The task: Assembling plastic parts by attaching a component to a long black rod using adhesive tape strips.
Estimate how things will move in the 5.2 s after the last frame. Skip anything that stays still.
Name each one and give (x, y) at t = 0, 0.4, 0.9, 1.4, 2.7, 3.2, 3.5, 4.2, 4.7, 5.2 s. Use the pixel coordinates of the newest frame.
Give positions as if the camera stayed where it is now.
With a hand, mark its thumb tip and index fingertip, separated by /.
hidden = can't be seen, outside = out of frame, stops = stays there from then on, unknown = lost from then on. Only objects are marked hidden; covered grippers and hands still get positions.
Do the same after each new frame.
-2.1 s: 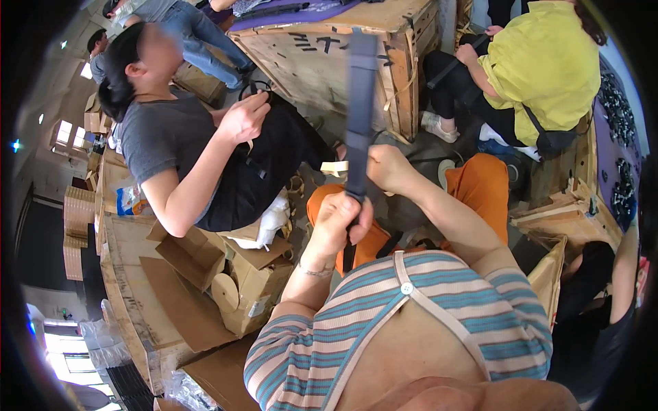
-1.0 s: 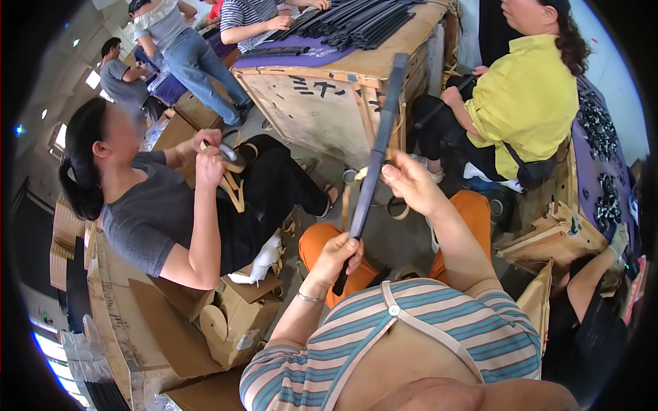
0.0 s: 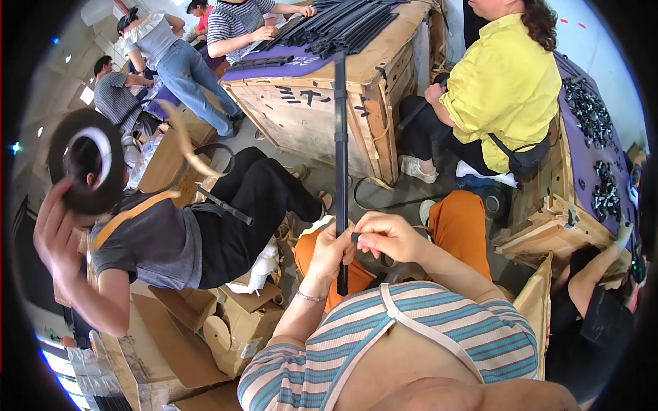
long black plastic rod: (341, 170) (360, 171) (381, 166) (333, 170) (351, 152) (351, 145) (351, 136) (328, 148) (329, 115) (325, 109)
black adhesive tape strip with tan backing: (356, 237) (371, 194) (354, 188) (351, 197) (362, 187) (359, 174) (356, 178) (354, 183) (352, 183) (350, 179)
left hand: (352, 227)/(353, 233) (350, 226)/(360, 233) (368, 247)/(373, 251) (330, 223)/(346, 234) (333, 231)/(346, 244) (335, 229)/(349, 243) (342, 212)/(340, 212) (316, 216)/(339, 225) (325, 196)/(339, 200) (316, 196)/(331, 201)
right hand: (363, 238)/(363, 243) (381, 183)/(373, 192) (375, 169)/(370, 173) (360, 185)/(359, 198) (354, 171)/(362, 178) (350, 172)/(355, 175) (346, 178)/(351, 179) (357, 180)/(364, 187) stops

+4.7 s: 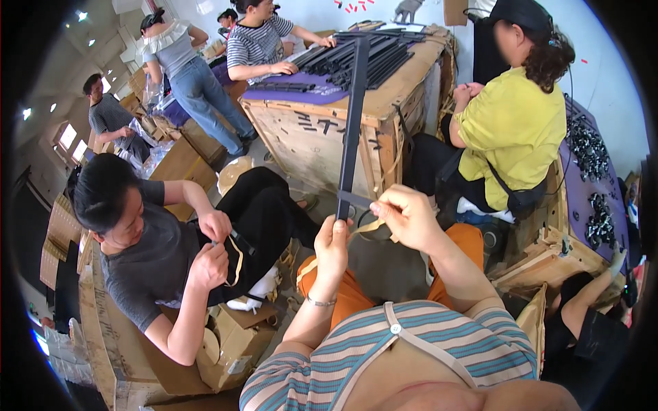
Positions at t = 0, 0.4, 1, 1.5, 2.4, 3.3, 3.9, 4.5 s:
long black plastic rod: (352, 144) (350, 138) (344, 177) (336, 187) (337, 188) (343, 186) (364, 194) (350, 182)
black adhesive tape strip with tan backing: (370, 208) (368, 203) (372, 212) (368, 221) (376, 226) (356, 216) (314, 247) (362, 233)
left hand: (342, 218)/(354, 223) (334, 217)/(347, 223) (333, 233)/(342, 252) (318, 244)/(331, 270) (325, 241)/(337, 264) (326, 234)/(336, 264) (335, 264)/(341, 281) (330, 233)/(334, 264)
right hand: (375, 206)/(382, 211) (373, 204)/(381, 208) (378, 210)/(387, 216) (374, 220)/(383, 222) (381, 230)/(391, 235) (356, 218)/(353, 221) (329, 240)/(323, 244) (356, 210)/(334, 208)

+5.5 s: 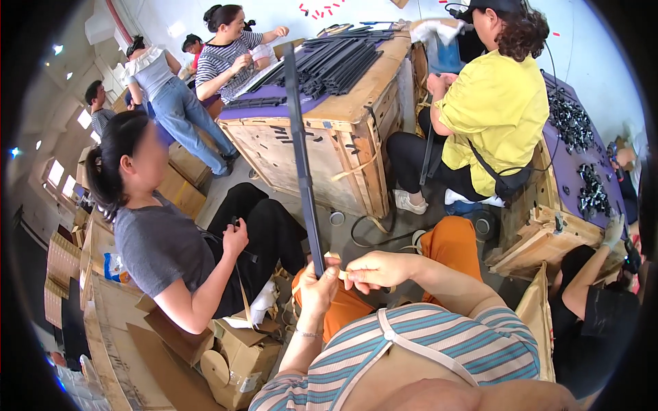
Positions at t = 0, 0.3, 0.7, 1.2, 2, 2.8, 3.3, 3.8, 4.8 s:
long black plastic rod: (304, 175) (340, 181) (336, 183) (341, 185) (336, 183) (336, 172) (339, 147) (336, 163) (322, 170)
black adhesive tape strip with tan backing: (342, 273) (351, 268) (353, 262) (353, 246) (347, 246) (344, 245) (347, 230) (363, 222) (376, 228)
left hand: (334, 267)/(335, 260) (344, 265)/(349, 261) (343, 259)/(342, 265) (314, 249)/(346, 251) (301, 252)/(340, 252) (322, 251)/(343, 255) (343, 248)/(331, 238) (330, 239)/(339, 242) (326, 231)/(340, 237)
right hand: (349, 276)/(353, 288) (358, 267)/(361, 280) (362, 264)/(366, 274) (354, 222)/(354, 235) (342, 225)/(344, 233) (335, 222)/(335, 227) (339, 231)/(340, 228) (361, 218)/(367, 226) (382, 231)/(391, 240)

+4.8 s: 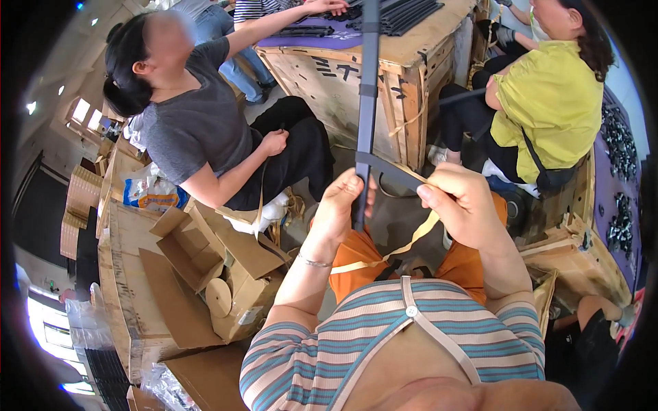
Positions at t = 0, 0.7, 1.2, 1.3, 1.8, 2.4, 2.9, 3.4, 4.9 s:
long black plastic rod: (367, 108) (381, 111) (386, 117) (389, 116) (398, 121) (390, 127) (392, 121) (359, 99) (323, 23)
black adhesive tape strip with tan backing: (417, 185) (432, 185) (442, 186) (440, 184) (415, 173) (370, 160) (398, 166) (398, 156) (396, 186)
left hand: (360, 176)/(373, 185) (361, 177)/(379, 182) (357, 169)/(389, 187) (358, 167)/(389, 189) (369, 166)/(397, 190) (360, 174)/(391, 200) (363, 169)/(387, 195) (350, 143)/(373, 153) (359, 27)/(343, 29)

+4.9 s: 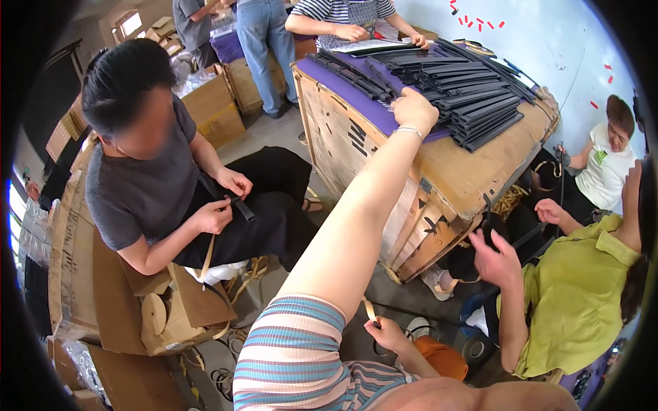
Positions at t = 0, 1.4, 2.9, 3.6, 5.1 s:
black adhesive tape strip with tan backing: (371, 312) (368, 319) (365, 320) (359, 318) hidden
left hand: (423, 108)/(403, 100) (430, 100)/(411, 99) (430, 100)/(414, 98) (467, 116)/(459, 113) (478, 117)/(473, 112)

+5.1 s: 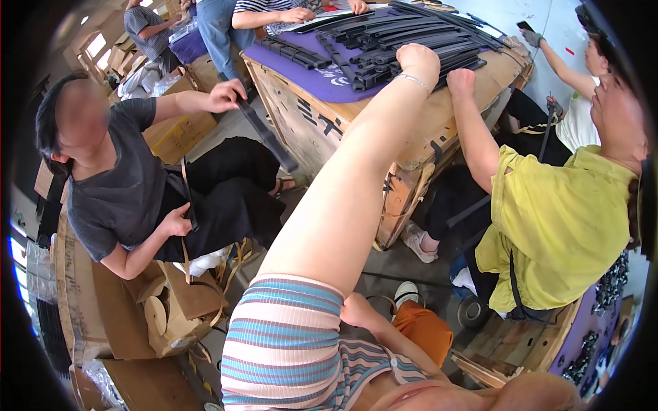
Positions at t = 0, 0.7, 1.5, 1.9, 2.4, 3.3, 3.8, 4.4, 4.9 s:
black adhesive tape strip with tan backing: hidden (337, 286) (350, 319) (329, 334) (304, 377) (312, 382) (314, 386) (317, 367) (327, 375)
long black plastic rod: (444, 53) (414, 62) (231, 266) (204, 325) (278, 323) (316, 335) (310, 343) (283, 351) (296, 358)
left hand: (427, 66)/(423, 63) (412, 84)/(399, 93) (234, 345)/(263, 345) (248, 360)/(258, 358) (295, 375)/(305, 364) (308, 376)/(305, 374) (285, 374)/(295, 367) (271, 367)/(283, 364) (290, 366)/(296, 372)
right hand: (329, 300)/(334, 301) (335, 295)/(342, 297) (345, 331)/(351, 327) (324, 346)/(327, 342) (301, 386)/(304, 382) (313, 395)/(312, 396) (342, 390)/(333, 395) (332, 378)/(326, 376) (349, 375)/(349, 383)

